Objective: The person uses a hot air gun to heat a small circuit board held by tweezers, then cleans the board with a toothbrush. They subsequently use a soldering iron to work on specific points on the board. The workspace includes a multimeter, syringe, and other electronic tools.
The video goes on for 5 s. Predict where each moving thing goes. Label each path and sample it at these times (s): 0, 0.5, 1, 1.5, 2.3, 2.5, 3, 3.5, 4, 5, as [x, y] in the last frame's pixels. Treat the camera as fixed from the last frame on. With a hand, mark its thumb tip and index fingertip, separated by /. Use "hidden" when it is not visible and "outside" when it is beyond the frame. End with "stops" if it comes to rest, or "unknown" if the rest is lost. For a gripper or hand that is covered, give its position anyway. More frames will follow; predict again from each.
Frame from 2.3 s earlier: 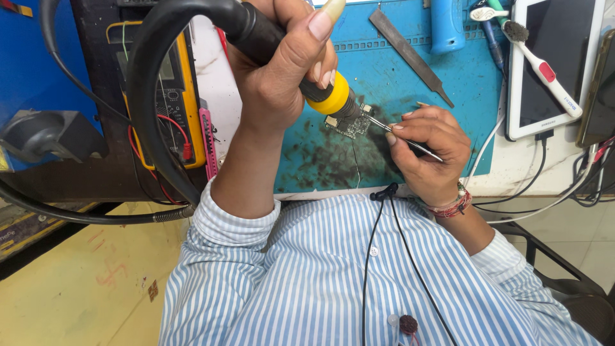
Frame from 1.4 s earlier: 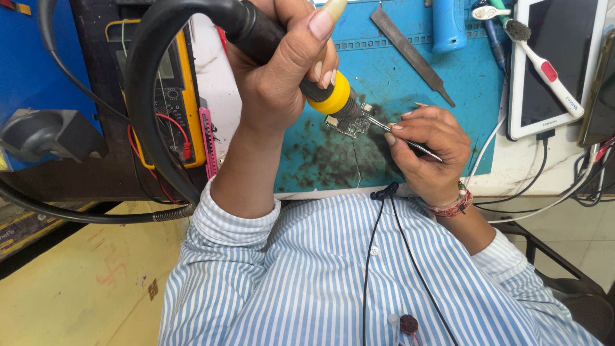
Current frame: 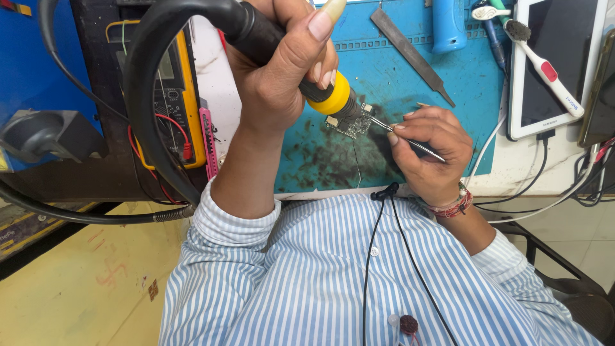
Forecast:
black and yellow hot air gun: [300, 69] [300, 69] [299, 68] [298, 72] [3, 127] [13, 112] [22, 129] stops
left hand: [319, 22]/[312, 45] [320, 20]/[309, 46] [318, 20]/[309, 50] [312, 27]/[302, 50] outside outside/[32, 149] [209, 184]/[211, 174] [341, 146]/[335, 131] [343, 145]/[340, 134] [343, 145]/[339, 136]
right hand: [394, 136]/[398, 130] [393, 135]/[399, 129] [392, 134]/[398, 128] [395, 132]/[400, 127] [400, 130]/[409, 123] [399, 131]/[407, 125] [398, 128]/[404, 123] [393, 131]/[398, 126] stops

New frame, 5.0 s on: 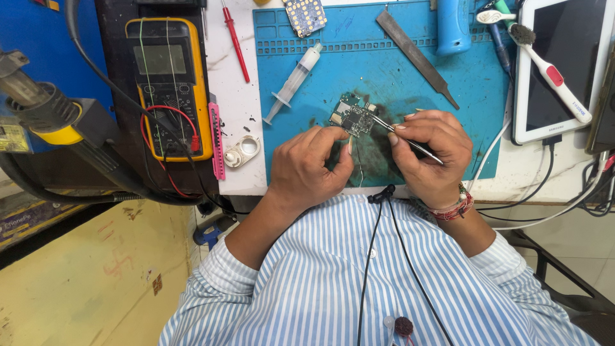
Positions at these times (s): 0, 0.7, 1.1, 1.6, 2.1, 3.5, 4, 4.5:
metal tweezers: [406, 138] [411, 135] [417, 130] [430, 125] [426, 133] [397, 150] stops
left hand: [346, 145]/[342, 136] [347, 145]/[342, 134] [353, 147]/[332, 109] [356, 147]/[334, 107] [357, 148]/[336, 107] [353, 149]/[343, 124] stops
right hand: [394, 134]/[400, 130] [399, 131]/[407, 126] [406, 127]/[418, 118] [425, 128]/[429, 112] [414, 131]/[422, 118] [388, 149]/[393, 144] stops

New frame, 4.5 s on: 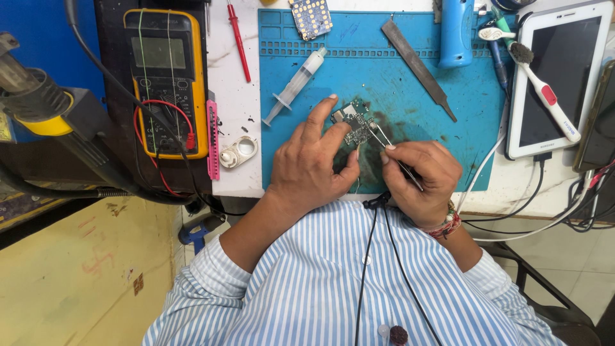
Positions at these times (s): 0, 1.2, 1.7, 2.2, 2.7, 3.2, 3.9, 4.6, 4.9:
metal tweezers: [396, 157] [404, 155] [399, 157] [397, 156] [407, 163] [437, 119] [425, 147] stops
white and red toothbrush: [547, 93] [547, 93] [547, 93] [547, 93] [547, 93] [547, 93] [540, 90] [407, 157] [407, 157]
left hand: [354, 154]/[343, 128] [354, 153]/[344, 128] [354, 153]/[344, 127] [355, 153]/[345, 126] [353, 152]/[344, 126] [352, 152]/[345, 126] [355, 150]/[342, 115] [354, 151]/[340, 107] [353, 150]/[340, 108]
right hand: [386, 157]/[390, 151] [391, 151]/[396, 147] [389, 157]/[393, 152] [388, 158]/[393, 152] [393, 154]/[398, 150] [405, 140]/[428, 117] [527, 103]/[535, 98] [389, 156]/[387, 144] [390, 153]/[388, 142]

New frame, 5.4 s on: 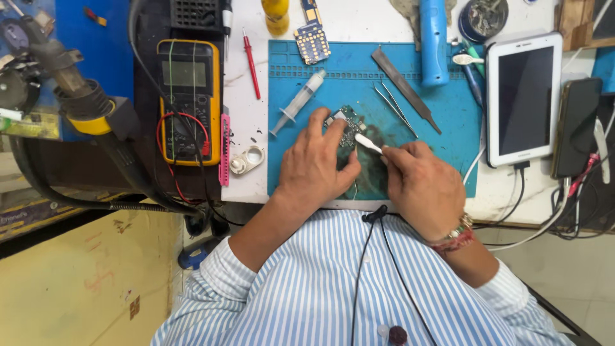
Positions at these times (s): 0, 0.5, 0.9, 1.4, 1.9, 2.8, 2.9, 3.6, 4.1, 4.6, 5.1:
small green circuit board: [347, 130] [352, 125] [353, 141] [350, 143] [349, 145] [354, 143] [353, 143] [353, 151] [355, 150] [352, 149] [349, 149]
white and red toothbrush: [403, 161] [410, 136] [416, 147] [407, 147] [402, 150] [417, 147] [418, 148] [411, 159] [426, 160] [415, 161] [412, 161]
clear plastic syringe: [299, 102] [299, 102] [299, 102] [299, 102] [299, 102] [299, 102] [303, 91] [308, 91] [309, 89] [307, 89] [300, 91]
left hand: [354, 153]/[341, 118] [354, 152]/[345, 119] [353, 161]/[344, 124] [350, 163]/[345, 129] [351, 166]/[345, 130] [353, 163]/[345, 123] [352, 166]/[339, 125] [354, 169]/[346, 128] [351, 174]/[346, 132] [349, 174]/[348, 137] [349, 174]/[347, 138]
right hand: [384, 159]/[383, 152] [401, 129]/[402, 126] [397, 137]/[401, 132] [388, 145]/[386, 138] [382, 149]/[379, 144] [399, 139]/[402, 136] [401, 141]/[404, 138] [388, 158]/[380, 152] [404, 155]/[400, 148] [394, 162]/[383, 154] [388, 161]/[379, 154]

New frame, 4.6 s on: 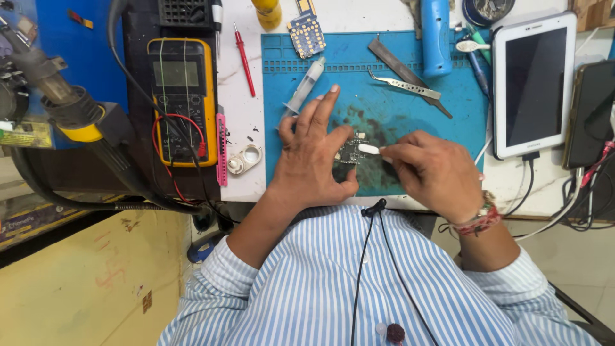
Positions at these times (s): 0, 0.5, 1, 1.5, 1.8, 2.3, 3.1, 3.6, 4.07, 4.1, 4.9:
white and red toothbrush: [416, 161] [413, 162] [413, 163] [409, 162] [398, 161] [423, 154] [421, 157] [416, 156] [414, 155] [414, 155] [408, 157]
left hand: [349, 174]/[348, 137] [349, 174]/[347, 138] [349, 174]/[345, 139] [350, 173]/[344, 137] [348, 175]/[344, 137] [359, 173]/[325, 132] [356, 178]/[345, 130] stops
right hand: [395, 163]/[384, 154] [389, 161]/[380, 154] [386, 163]/[377, 155] [382, 160]/[374, 153] [374, 159]/[365, 151] [406, 146]/[405, 139] [392, 161]/[385, 155] [390, 167]/[378, 162] [390, 165]/[377, 159] [388, 167]/[375, 160] [383, 170]/[370, 164]

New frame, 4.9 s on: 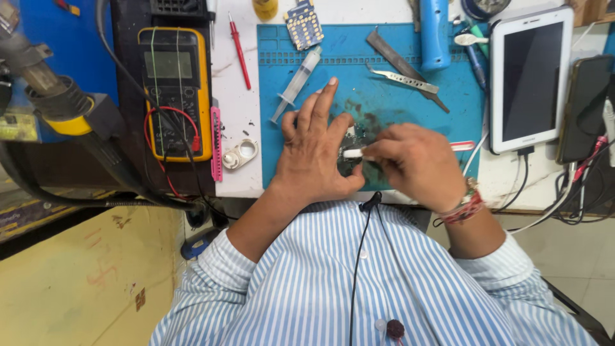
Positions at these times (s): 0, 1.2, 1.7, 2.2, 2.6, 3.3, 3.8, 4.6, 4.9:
white and red toothbrush: [409, 150] [420, 152] [426, 149] [421, 149] [419, 151] [417, 149] [416, 150] [417, 154] [424, 149]
right hand: [384, 163]/[371, 157] [373, 155]/[381, 149] [378, 151]/[385, 144] [374, 144]/[382, 140] [372, 150]/[378, 145] [371, 146]/[377, 142] [373, 148]/[375, 144] [375, 158]/[379, 151] [380, 148]/[386, 142]

